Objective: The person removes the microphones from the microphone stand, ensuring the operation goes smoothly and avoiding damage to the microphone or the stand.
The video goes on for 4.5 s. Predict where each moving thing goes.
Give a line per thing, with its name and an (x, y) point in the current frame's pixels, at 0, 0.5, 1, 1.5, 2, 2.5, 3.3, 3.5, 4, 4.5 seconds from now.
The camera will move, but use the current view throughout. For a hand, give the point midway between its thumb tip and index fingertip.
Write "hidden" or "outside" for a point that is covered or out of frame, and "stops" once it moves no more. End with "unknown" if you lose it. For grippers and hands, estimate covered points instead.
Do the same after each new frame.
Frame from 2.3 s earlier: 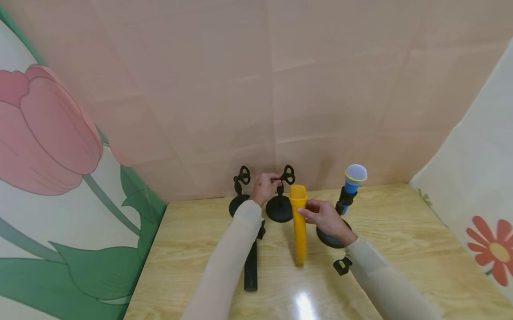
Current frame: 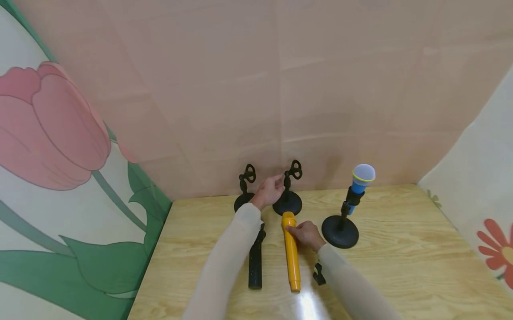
yellow microphone: (292, 251) (293, 251) (296, 273) stops
left hand: (294, 180) (293, 187) (296, 190) (310, 195) (337, 200) (354, 201) (361, 205) (361, 206) (360, 205) (353, 206)
right hand: (508, 238) (511, 236) (314, 222) (333, 216) (373, 195) (379, 185) (371, 184) (372, 187) (374, 191) (370, 193)

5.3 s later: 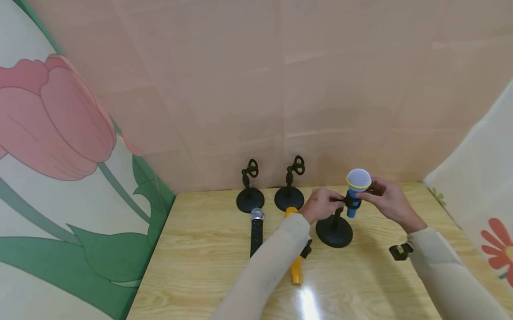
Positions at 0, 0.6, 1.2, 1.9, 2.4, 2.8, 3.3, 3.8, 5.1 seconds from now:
blue toy microphone: (355, 192) (360, 183) (365, 177) (375, 170) (379, 185) (375, 201) (363, 222) (353, 238) (337, 247)
black microphone stand: (337, 218) (337, 218) (337, 217) (336, 217) (334, 216) (334, 211) (331, 201) (329, 196) (331, 190)
left hand: (356, 203) (356, 203) (356, 203) (357, 202) (354, 201) (353, 196) (347, 186) (346, 180) (342, 186)
right hand: (367, 189) (372, 179) (379, 173) (390, 166) (394, 181) (387, 195) (376, 215) (363, 226) (346, 239)

